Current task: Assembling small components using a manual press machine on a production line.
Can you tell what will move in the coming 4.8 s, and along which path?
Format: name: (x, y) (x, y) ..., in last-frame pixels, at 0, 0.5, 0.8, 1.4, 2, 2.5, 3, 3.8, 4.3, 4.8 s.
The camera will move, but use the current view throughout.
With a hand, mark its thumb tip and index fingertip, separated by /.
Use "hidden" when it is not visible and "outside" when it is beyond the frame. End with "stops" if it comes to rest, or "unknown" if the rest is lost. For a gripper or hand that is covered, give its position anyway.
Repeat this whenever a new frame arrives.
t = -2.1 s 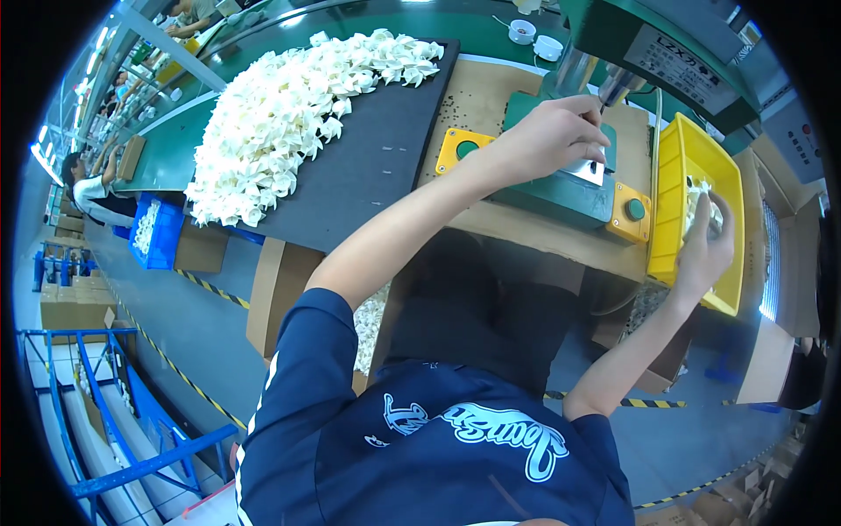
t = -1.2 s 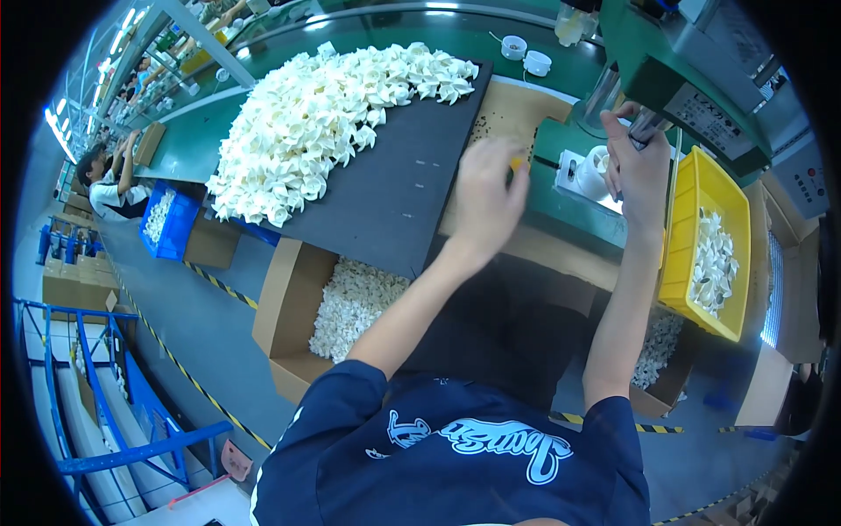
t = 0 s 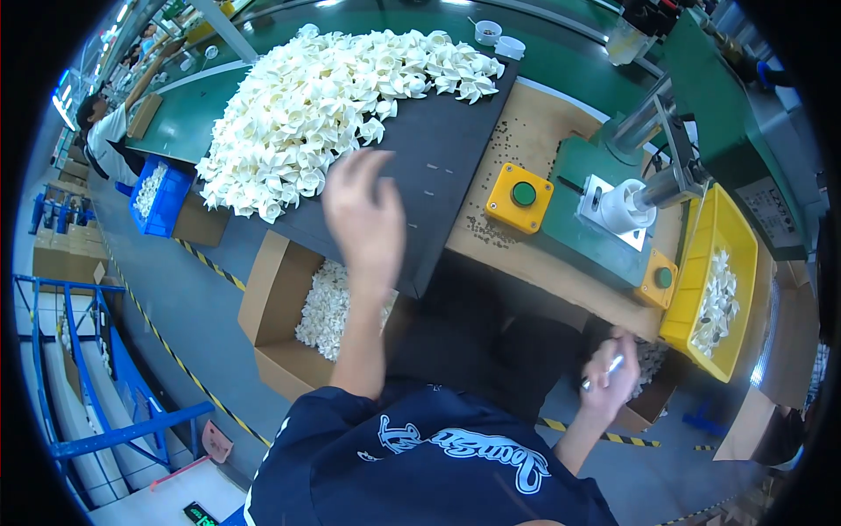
short stack of metal rings: (603, 372) (488, 367) (538, 355) (732, 265) (672, 172) hidden hidden (716, 266) hidden hidden
white plastic impeller: hidden (308, 166) (342, 175) (643, 210) (632, 199) (632, 199) (632, 199) hidden hidden hidden
white plastic impeller: hidden hidden hidden hidden hidden hidden hidden (342, 175) (641, 200) hidden
left hand: (387, 182)/(385, 157) (315, 197)/(316, 172) (345, 192)/(344, 164) (641, 219)/(650, 206) (526, 194)/(530, 171) (521, 191)/(519, 172) (327, 177)/(312, 157) (345, 162)/(351, 156) (637, 196)/(634, 187) (658, 205)/(646, 191)
right hand: (633, 336)/(619, 341) (497, 338)/(484, 349) (541, 316)/(536, 333) (725, 239)/(740, 241) (637, 149)/(641, 136) (668, 282)/(673, 273) (648, 300)/(656, 292) (696, 239)/(712, 235) (661, 166)/(670, 161) (698, 241)/(705, 229)

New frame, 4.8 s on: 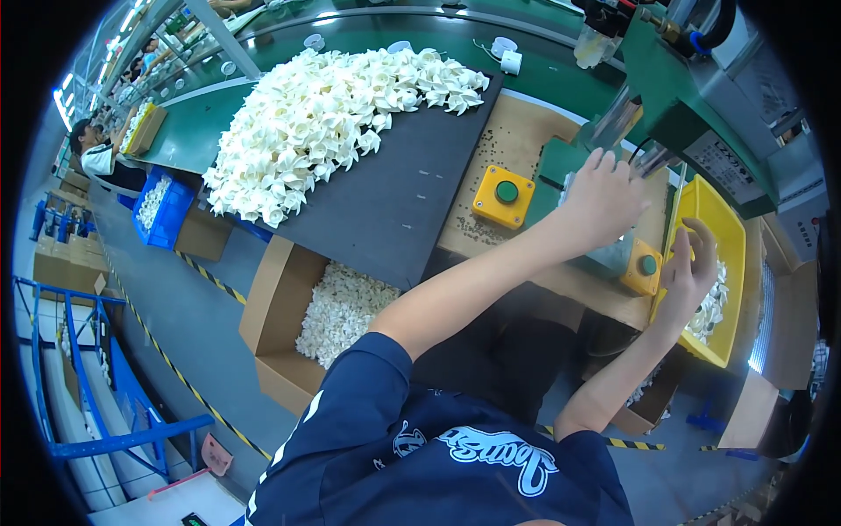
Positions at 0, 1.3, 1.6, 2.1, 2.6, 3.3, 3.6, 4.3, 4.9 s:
short stack of metal rings: hidden hidden (578, 378) (597, 323) (703, 230) hidden hidden hidden hidden
white plastic impeller: hidden hidden (375, 138) (380, 149) (622, 201) (619, 194) (619, 194) (619, 194) hidden
white plastic impeller: hidden hidden hidden hidden hidden hidden hidden (347, 151) (615, 195)
left hand: (641, 200)/(629, 188) (510, 191)/(506, 176) (382, 147)/(373, 144) (383, 153)/(388, 140) (621, 203)/(635, 188) (514, 181)/(515, 162) (514, 187)/(520, 170) (350, 166)/(345, 156) (609, 195)/(620, 180)
right hand: (682, 230)/(688, 219) (641, 282)/(657, 272) (598, 364)/(595, 355) (588, 326)/(586, 303) (676, 211)/(688, 208) (651, 168)/(650, 156) (653, 271)/(661, 263) (641, 177)/(655, 160) (654, 185)/(662, 173)

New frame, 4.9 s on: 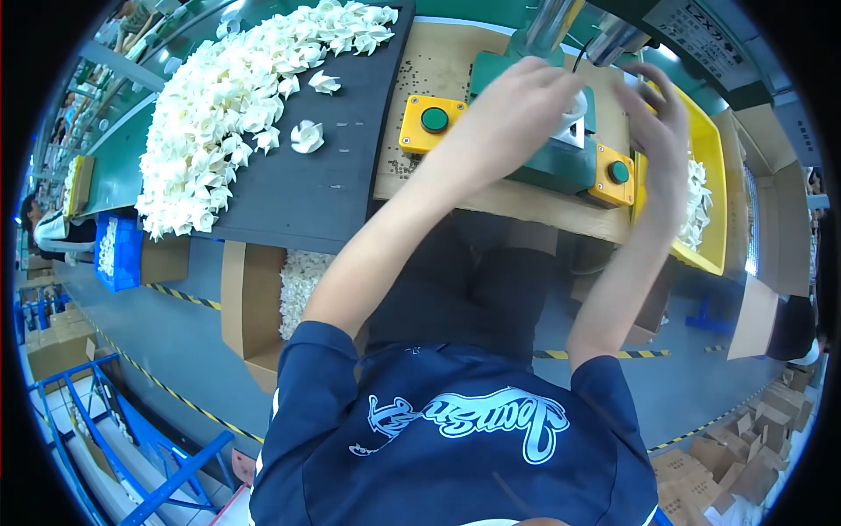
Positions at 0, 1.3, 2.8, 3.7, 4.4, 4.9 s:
white plastic impeller: (306, 135) (320, 132) (583, 100) hidden hidden hidden
white plastic impeller: hidden hidden hidden (405, 89) (567, 100) (567, 100)
left hand: (565, 101)/(575, 82) (328, 136)/(322, 112) (460, 115)/(457, 90) (427, 94)/(427, 67) (518, 96)/(523, 77) (449, 85)/(447, 82)
right hand: (618, 84)/(624, 72) (627, 189)/(637, 180) (628, 183)/(635, 174) (574, 81)/(589, 43) (744, 245)/(750, 241) (727, 205)/(725, 195)

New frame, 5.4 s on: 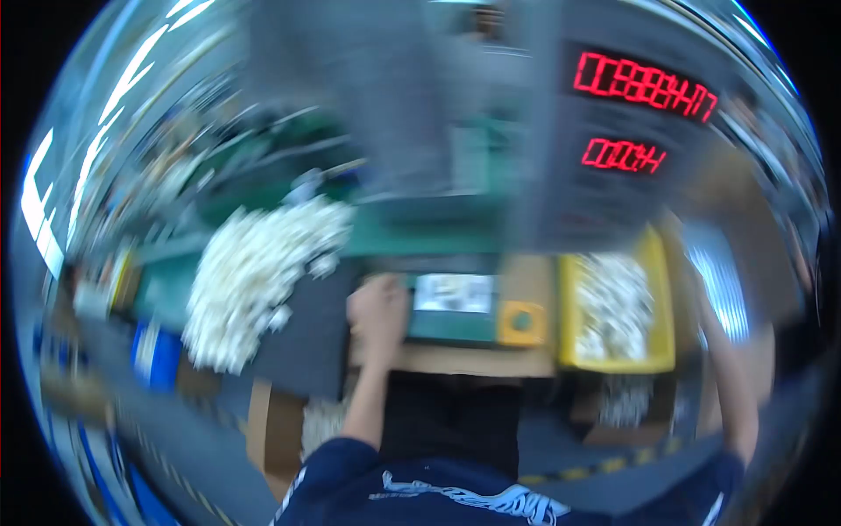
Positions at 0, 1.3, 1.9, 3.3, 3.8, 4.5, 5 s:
long stack of metal rings: hidden hidden hidden (463, 319) (546, 332) (504, 329) (624, 295)
white plastic impeller: (279, 317) (279, 317) (279, 317) (279, 317) (279, 317) (275, 318) (335, 306)
left hand: (398, 285)/(397, 280) (401, 282)/(400, 286) (400, 280)/(399, 283) (397, 288)/(397, 286) (385, 306)/(380, 296) (284, 325)/(279, 313) (470, 287)/(463, 266)
right hand: (693, 280)/(680, 275) (683, 261)/(690, 244) (701, 267)/(706, 245) (471, 278)/(452, 283) (537, 325)/(540, 311) (492, 299)/(514, 275) (629, 266)/(623, 252)

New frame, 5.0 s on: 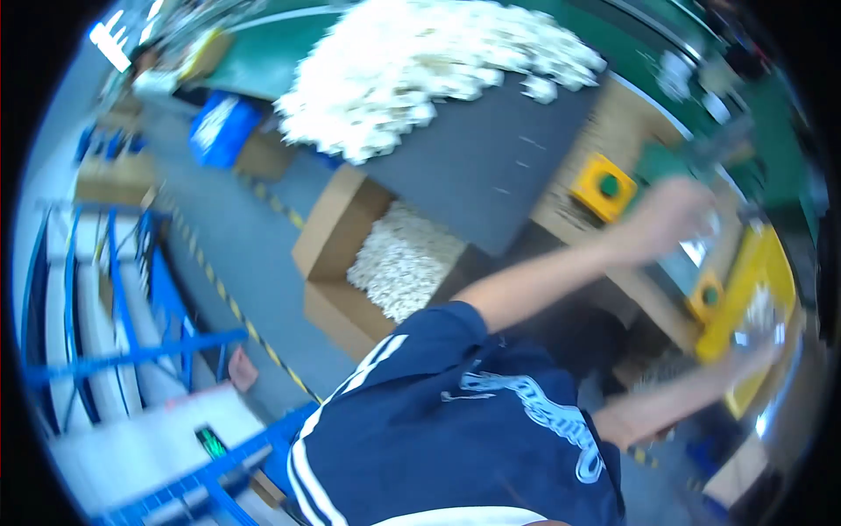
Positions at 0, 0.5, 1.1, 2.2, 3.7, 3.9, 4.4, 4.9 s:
long stack of metal rings: (758, 338) (719, 284) (709, 326) (707, 319) (719, 318) (691, 344) (730, 252) (720, 287)
white plastic impeller: (555, 145) (697, 217) (697, 217) (697, 217) hidden hidden hidden hidden
white plastic impeller: (539, 88) (539, 88) (539, 88) (528, 83) (698, 216) (698, 216) (721, 199) hidden
white plastic impeller: hidden hidden hidden hidden hidden hidden (600, 101) (694, 214)
left hand: (707, 238)/(712, 215) (689, 237)/(696, 215) (603, 182)/(609, 171) (540, 97)/(529, 75) (601, 175)/(608, 161) (540, 80)/(541, 69) (607, 119)/(608, 103) (688, 238)/(706, 226)
right hand: (777, 324)/(777, 307) (755, 280)/(752, 260) (744, 278)/(730, 271) (704, 289)/(730, 285) (716, 302)/(721, 298) (725, 316)/(722, 306) (727, 222)/(741, 223) (749, 260)/(748, 246)

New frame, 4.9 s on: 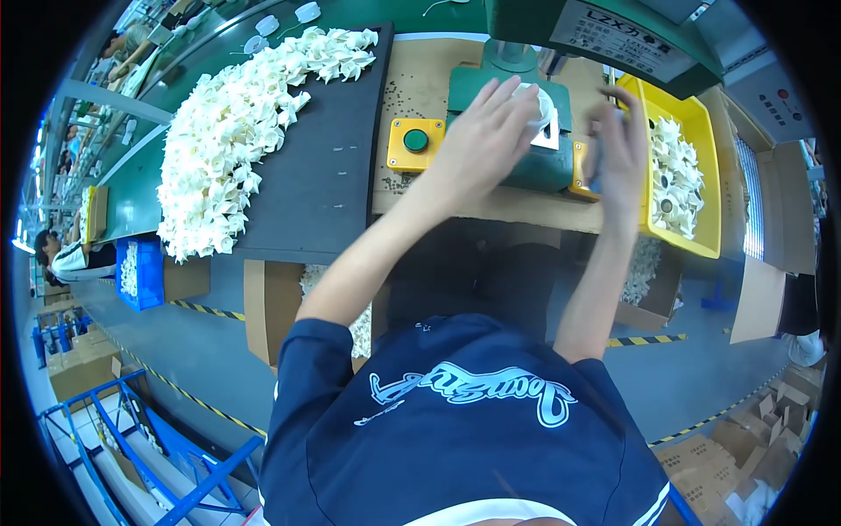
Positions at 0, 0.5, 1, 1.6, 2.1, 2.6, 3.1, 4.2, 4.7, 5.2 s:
long stack of metal rings: (598, 151) (631, 167) (597, 280) (589, 122) (665, 181) (591, 120) (628, 204) (673, 186) (572, 108) (640, 166)
white plastic impeller: hidden hidden hidden (361, 93) (432, 93) (523, 106) (523, 106) hidden hidden hidden
left hand: (530, 129)/(541, 105) (423, 137)/(415, 119) (308, 98)/(307, 81) (355, 76)/(367, 67) (572, 126)/(560, 87) (424, 131)/(420, 112) (388, 97)/(388, 77) (547, 112)/(540, 110) (543, 138)/(539, 130) (428, 132)/(425, 119)
right hand: (611, 104)/(605, 92) (603, 138)/(610, 143) (613, 242)/(601, 242) (563, 98)/(589, 76) (685, 143)/(680, 135) (561, 97)/(569, 91) (606, 175)/(608, 176) (670, 137)/(687, 133) (541, 74)/(547, 55) (619, 148)/(625, 139)

